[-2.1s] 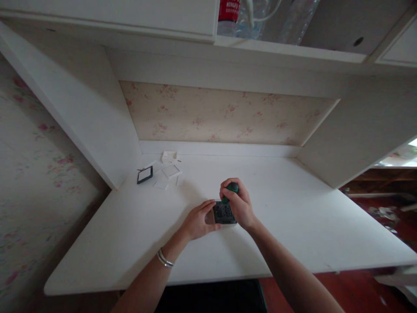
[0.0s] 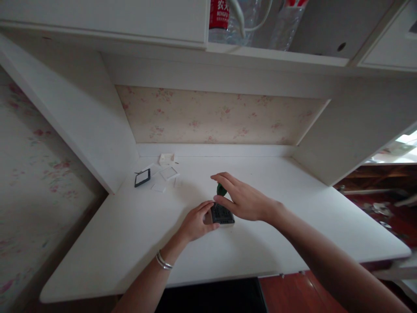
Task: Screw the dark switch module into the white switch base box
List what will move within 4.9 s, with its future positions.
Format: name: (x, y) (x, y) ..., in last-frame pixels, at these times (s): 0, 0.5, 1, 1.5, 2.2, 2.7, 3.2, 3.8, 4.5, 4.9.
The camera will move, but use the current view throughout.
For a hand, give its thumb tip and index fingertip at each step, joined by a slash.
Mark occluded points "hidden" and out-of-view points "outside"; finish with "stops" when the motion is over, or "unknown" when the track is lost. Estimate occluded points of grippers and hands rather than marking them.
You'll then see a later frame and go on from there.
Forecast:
right hand: (220, 198)/(209, 180) (216, 190)/(210, 181) stops

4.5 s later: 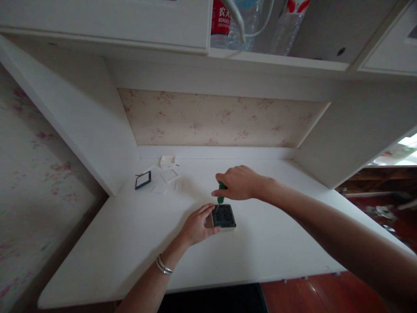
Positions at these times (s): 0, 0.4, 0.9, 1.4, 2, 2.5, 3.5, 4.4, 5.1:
green-handled screwdriver: (221, 196) (219, 196) (217, 196) (224, 195) (220, 196) (220, 197) (221, 197) (248, 198) (244, 208)
left hand: (219, 231)/(217, 207) (219, 231)/(217, 206) (219, 231)/(216, 207) (220, 231)/(217, 206) (220, 231)/(217, 206) (220, 231)/(217, 207) (220, 231)/(217, 207) (207, 207)/(207, 200) (179, 168)/(181, 166)
right hand: (218, 197)/(218, 186) (216, 195)/(217, 183) (219, 196)/(215, 186) (222, 197)/(227, 185) (216, 195)/(221, 184) (216, 197)/(225, 184) (213, 196)/(226, 186) (256, 201)/(255, 197) (251, 215)/(250, 210)

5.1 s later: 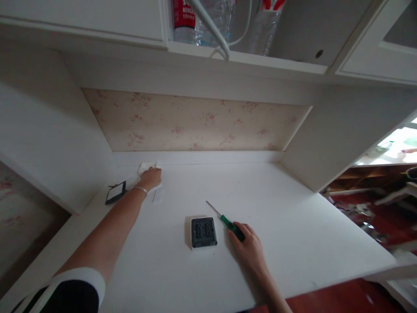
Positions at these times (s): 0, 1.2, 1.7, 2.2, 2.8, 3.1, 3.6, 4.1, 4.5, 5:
green-handled screwdriver: (226, 222) (226, 223) (226, 224) (226, 224) (226, 223) (226, 223) (226, 223) (226, 223) (225, 225) (245, 215)
left hand: (158, 177)/(161, 174) (200, 219)/(199, 214) (210, 230)/(215, 224) (213, 230)/(217, 224) (213, 229)/(218, 224) (213, 230)/(219, 226) (214, 230)/(218, 230) (215, 232)/(218, 229) (211, 237)/(212, 222) (196, 253)/(194, 218)
right hand: (233, 231)/(233, 223) (232, 233)/(232, 225) (233, 235)/(232, 226) (233, 234)/(232, 225) (232, 234)/(232, 226) (233, 234)/(233, 225) (232, 234)/(232, 225) (233, 234)/(232, 226) (232, 236)/(231, 225) (257, 216)/(266, 203)

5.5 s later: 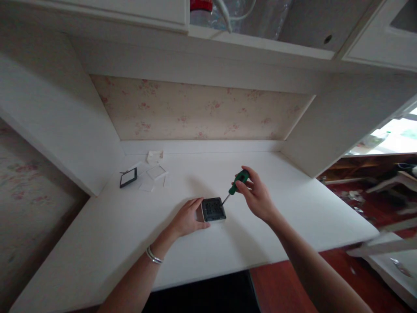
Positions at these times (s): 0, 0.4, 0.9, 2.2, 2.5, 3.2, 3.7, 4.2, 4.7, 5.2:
right hand: (239, 184)/(241, 168) (236, 184)/(238, 168) (236, 185)/(238, 169) (240, 195)/(236, 170) (236, 196)/(228, 174) (234, 187)/(230, 176) (238, 188)/(233, 179) (237, 190)/(232, 178) (235, 191)/(230, 180) (234, 189)/(229, 179)

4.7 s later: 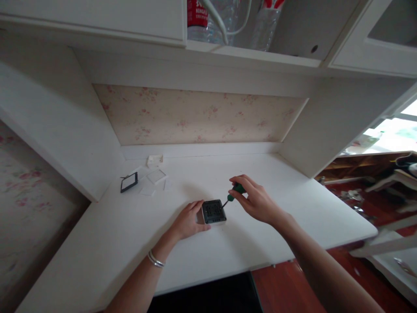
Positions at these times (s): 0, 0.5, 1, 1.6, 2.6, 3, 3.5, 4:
green-handled screwdriver: (232, 196) (231, 194) (233, 192) (232, 194) (223, 191) stops
right hand: (234, 192)/(229, 182) (233, 190)/(228, 180) (236, 186)/(232, 178) (233, 189)/(229, 180) (222, 185)/(218, 181) (223, 189)/(223, 181) (225, 188)/(217, 180) (220, 184)/(224, 178)

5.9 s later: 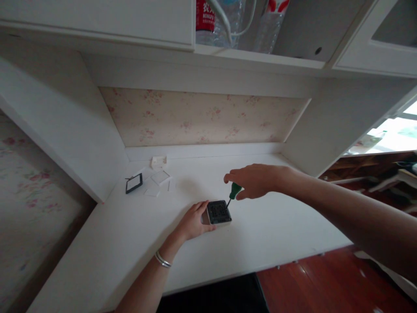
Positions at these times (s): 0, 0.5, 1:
right hand: (235, 197)/(229, 185) (233, 193)/(230, 187) (231, 188)/(234, 181)

